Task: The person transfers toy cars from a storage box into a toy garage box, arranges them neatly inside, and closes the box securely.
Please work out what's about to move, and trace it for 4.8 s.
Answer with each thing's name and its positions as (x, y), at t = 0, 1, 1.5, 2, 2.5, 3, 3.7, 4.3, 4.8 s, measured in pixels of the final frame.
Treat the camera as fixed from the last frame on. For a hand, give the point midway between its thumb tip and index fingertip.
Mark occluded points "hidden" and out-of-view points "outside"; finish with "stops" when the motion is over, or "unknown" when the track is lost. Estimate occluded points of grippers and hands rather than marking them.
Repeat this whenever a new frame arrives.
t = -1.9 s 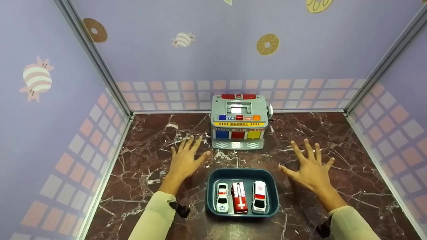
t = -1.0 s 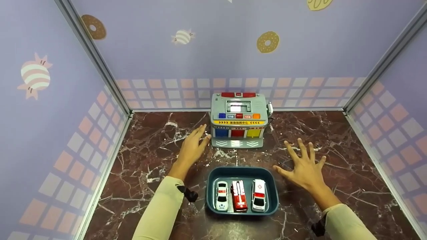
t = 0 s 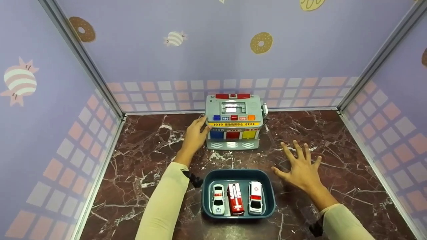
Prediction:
right hand: (275, 152) (274, 153) (270, 144) (264, 131) (258, 126) (253, 125) stops

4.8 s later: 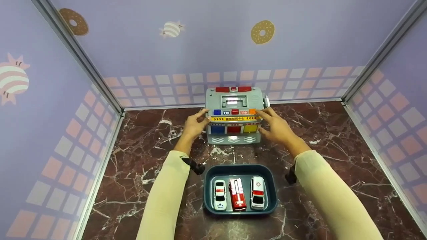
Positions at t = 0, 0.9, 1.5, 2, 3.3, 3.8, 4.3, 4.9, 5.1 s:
right hand: (254, 117) (256, 117) (261, 118) (261, 117) (261, 118) (259, 118) (255, 120) (258, 129) (259, 133)

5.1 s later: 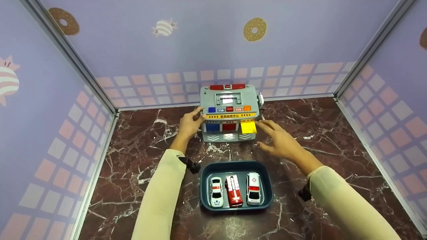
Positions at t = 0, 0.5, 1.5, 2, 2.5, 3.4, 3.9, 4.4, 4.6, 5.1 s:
white toy ambulance: (254, 189) (254, 189) (254, 189) (254, 189) (253, 188) (253, 187) (252, 186) (252, 183) (253, 180) (258, 168)
right hand: (254, 129) (252, 145) (249, 179) (249, 185) (247, 186) (246, 189) (245, 188) (245, 185) (245, 183) (250, 171)

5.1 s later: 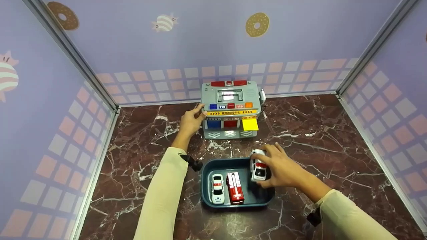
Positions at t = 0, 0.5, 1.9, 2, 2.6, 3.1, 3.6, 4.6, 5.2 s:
white toy ambulance: (259, 165) (263, 155) (268, 143) (267, 143) (261, 142) (255, 142) (251, 143) (249, 140) (249, 140)
right hand: (251, 168) (256, 157) (261, 143) (259, 143) (253, 142) (248, 142) (244, 143) (242, 141) (244, 140)

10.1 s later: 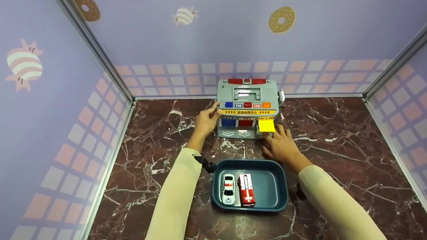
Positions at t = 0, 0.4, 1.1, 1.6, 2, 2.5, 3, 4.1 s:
right hand: (260, 137) (260, 133) (259, 129) (260, 132) (260, 139) (264, 144) (268, 139) (260, 117)

